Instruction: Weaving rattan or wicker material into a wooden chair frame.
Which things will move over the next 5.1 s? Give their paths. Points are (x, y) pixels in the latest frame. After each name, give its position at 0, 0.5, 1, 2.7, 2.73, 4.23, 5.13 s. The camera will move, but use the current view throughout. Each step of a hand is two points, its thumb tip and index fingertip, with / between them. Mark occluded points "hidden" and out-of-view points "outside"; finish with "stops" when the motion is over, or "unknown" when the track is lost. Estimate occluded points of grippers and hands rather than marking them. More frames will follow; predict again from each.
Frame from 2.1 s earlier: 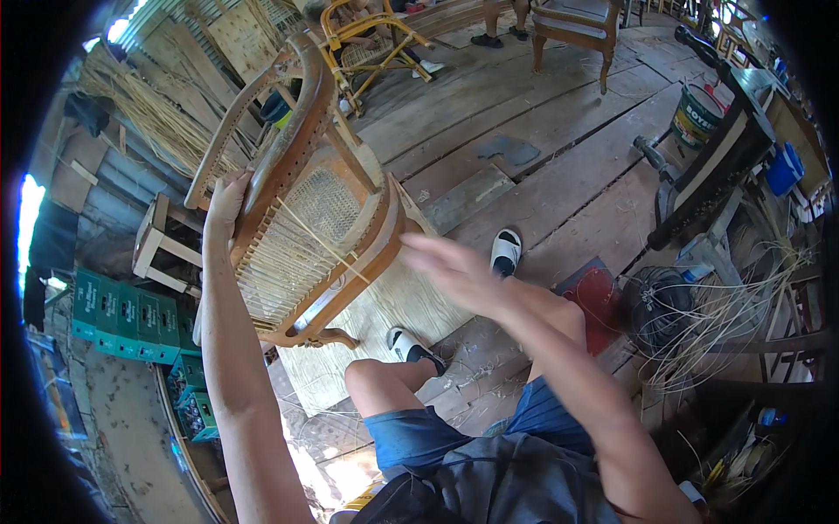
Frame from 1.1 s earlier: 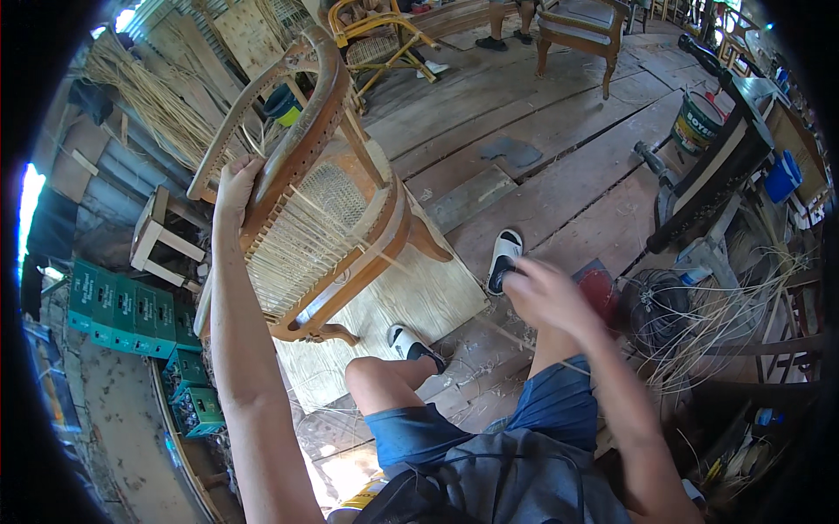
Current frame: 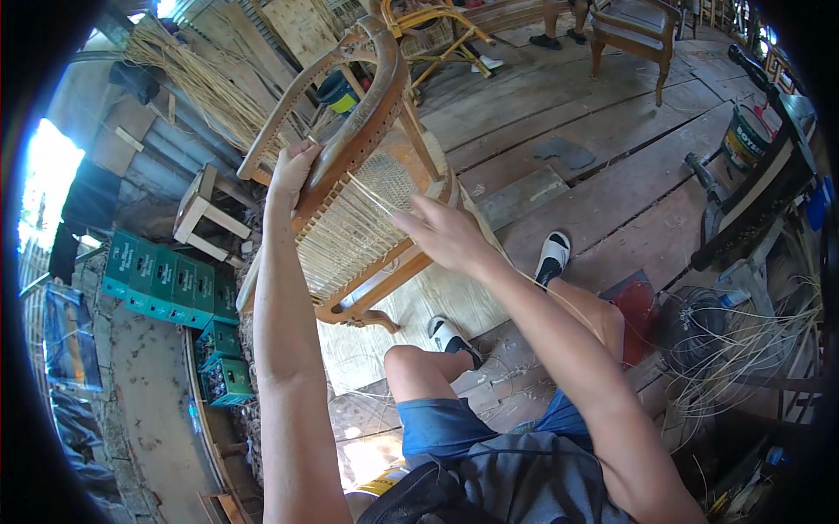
long rattan strand: (406, 220) (443, 271) (379, 225) (383, 218) (383, 218) (455, 296) (615, 464)
left hand: (318, 147)/(322, 155) (320, 214)/(349, 214) (383, 232)/(402, 243) (389, 220)/(418, 235) (391, 222)/(419, 237) (475, 332)/(492, 340) (367, 387)/(317, 360)
right hand: (410, 222)/(423, 218) (537, 367)/(532, 370) (493, 321)/(485, 319) (350, 171)/(358, 180) (353, 171)/(364, 177) (539, 311)/(526, 327) (673, 297)/(676, 297)

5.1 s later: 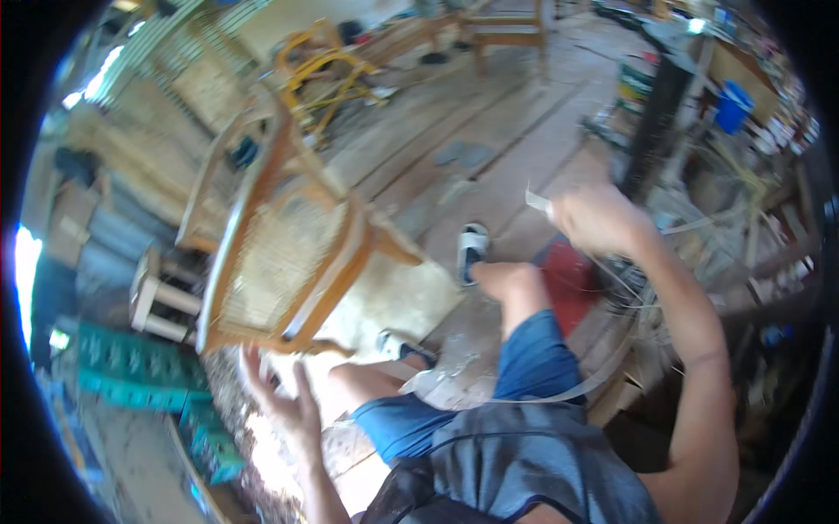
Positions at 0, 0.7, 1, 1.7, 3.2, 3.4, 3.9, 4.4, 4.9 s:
long rattan strand: (577, 390) (490, 293) (494, 290) (375, 294) (366, 277) (378, 264) (407, 273) (409, 269) (387, 262)
left hand: (314, 366)/(268, 348) (271, 377)/(276, 373) (319, 349)/(321, 338) (328, 277)/(327, 276) (249, 185)/(248, 183) (256, 181)/(254, 183) (258, 182)/(254, 181) (260, 189)/(258, 186) (225, 149)/(229, 148)
right hand: (566, 219)/(571, 220) (656, 209)/(654, 219) (602, 249)/(594, 223) (364, 271)/(361, 264) (341, 257)/(342, 265) (342, 252)/(344, 260) (339, 246)/(350, 252) (313, 227)/(320, 228) (299, 196)/(303, 201)

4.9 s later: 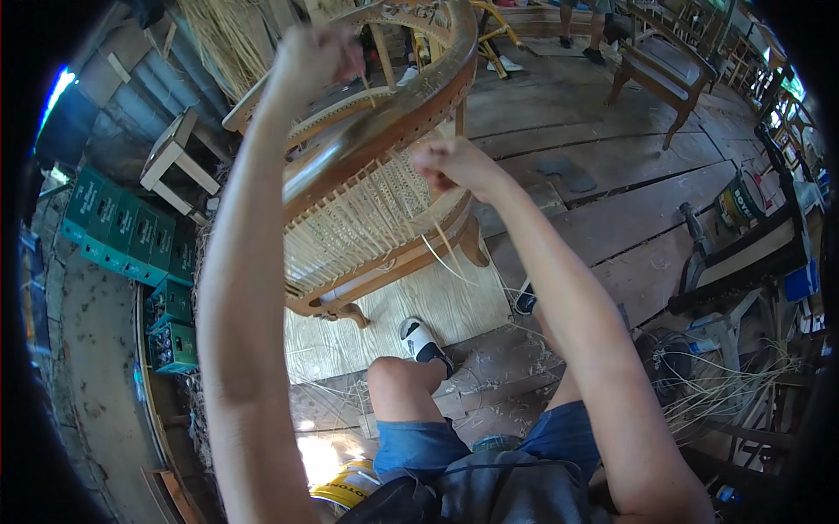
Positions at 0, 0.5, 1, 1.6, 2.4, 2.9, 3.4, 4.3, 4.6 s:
wooden armchair frame with cane weaving: (374, 170) (374, 170) (374, 170) (377, 199) (490, 263) stops
long rattan strand: (446, 246) (448, 271) (426, 283) (439, 337) (439, 337) (435, 329) (365, 129) (469, 193) (549, 175)
left hand: (353, 34)/(355, 37) outside (341, 120)/(323, 110) (220, 231)/(232, 249) (378, 240)/(379, 226) (291, 40)/(324, 33) outside (430, 210)/(424, 211) (447, 223)/(449, 220)

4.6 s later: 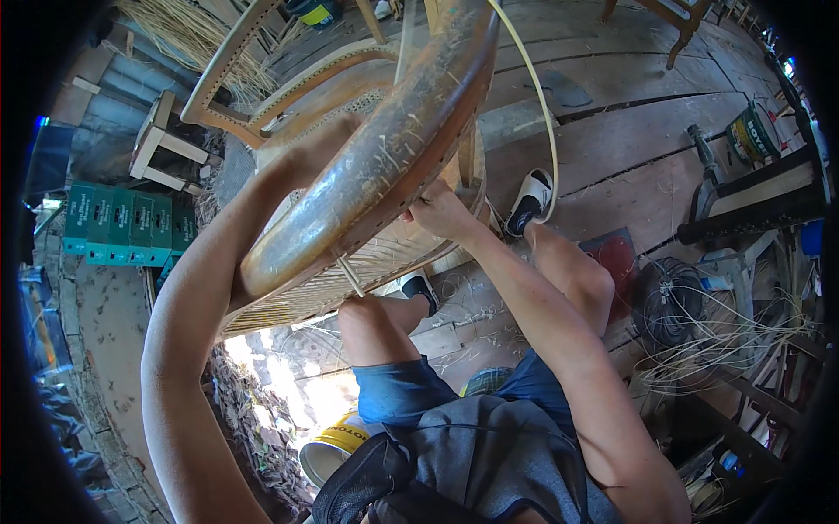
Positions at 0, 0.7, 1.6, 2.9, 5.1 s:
long rattan strand: (537, 92) (608, 103) (490, 66) (455, 75) (551, 23)
small wooden peg: (351, 276) (351, 276) (401, 257) (407, 292) (407, 292)
left hand: (378, 145)/(386, 142) (358, 95)/(363, 109) (355, 120)/(368, 107) (319, 76)/(334, 67) (139, 170)/(136, 144)
right hand: (394, 194)/(398, 203) (396, 211)/(406, 209) (415, 274)/(421, 289) (421, 296)/(432, 290) unknown

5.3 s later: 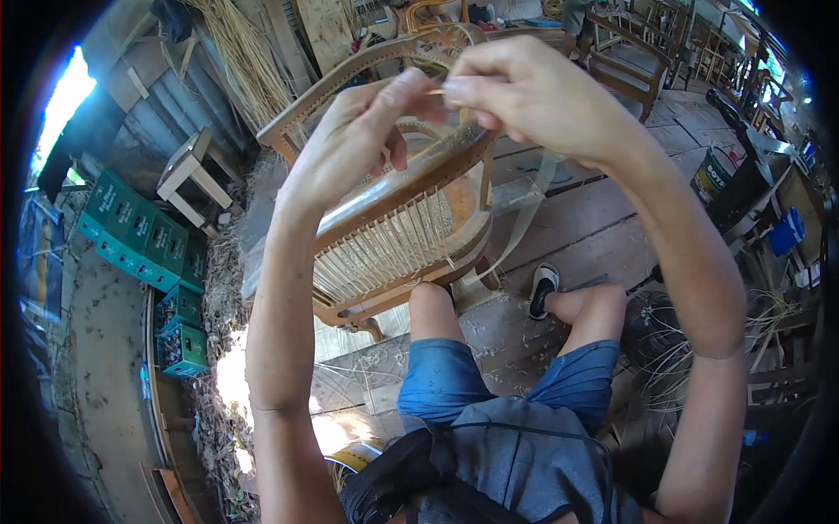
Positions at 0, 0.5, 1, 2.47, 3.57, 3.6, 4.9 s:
long rattan strand: (443, 92) (445, 144) (442, 151) (432, 211) (491, 281) (492, 281) (482, 240)
left hand: (408, 90)/(416, 105) (277, 108)/(277, 107) (412, 125)/(414, 138) (395, 166)/(401, 176) (386, 160)/(389, 165) (393, 157)/(396, 163) (399, 182)/(410, 181)
right hand: (461, 100)/(481, 120) (580, 197)/(581, 212) (458, 163)/(457, 176) (443, 203)/(447, 225) (568, 342)/(565, 336) (550, 308)/(544, 302) (514, 262)/(506, 272)

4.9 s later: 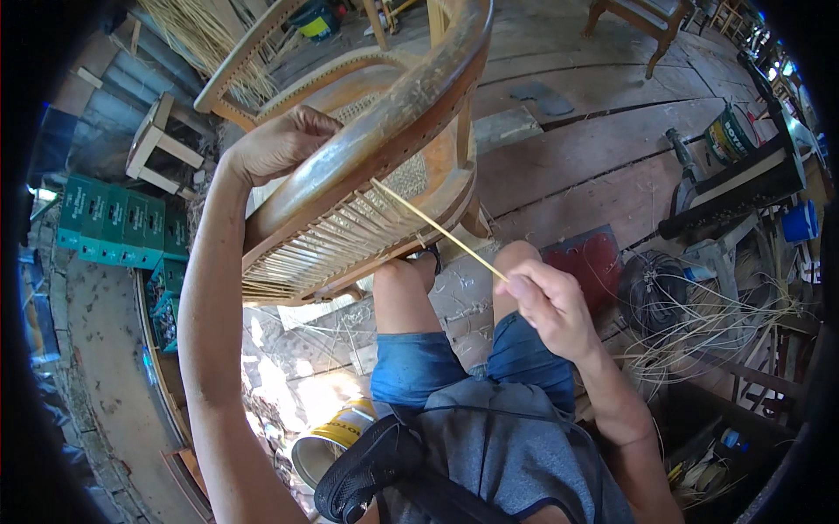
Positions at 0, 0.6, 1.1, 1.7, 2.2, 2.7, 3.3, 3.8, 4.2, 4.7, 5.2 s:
long rattan strand: (452, 237) (398, 207) (397, 206) (401, 210) (393, 205) (407, 226) (426, 230) (489, 313) (490, 322) (484, 329) (449, 270)
small wooden peg: (421, 241) (421, 241) (421, 241) (421, 241) (421, 241) hidden hidden (389, 199) (382, 186) (379, 176) (374, 175)
left hand: (335, 154)/(354, 147) (340, 151)/(359, 151) (325, 151)/(348, 149) (364, 195)/(329, 132) (353, 212)/(308, 165) (412, 240)/(430, 260) (424, 246)/(438, 267) (416, 214)/(433, 224) (423, 218)/(431, 233) (432, 232)/(443, 246) (460, 318)/(479, 327)
right hand: (495, 279)/(486, 283) (399, 217)/(394, 231) (409, 218)/(411, 225) (411, 219)/(414, 228) (406, 208)/(407, 214) (454, 271)/(447, 288) (420, 249)/(420, 260) (406, 212)/(430, 224) (391, 193)/(416, 214) (380, 195)/(410, 206) (556, 292)/(538, 292)

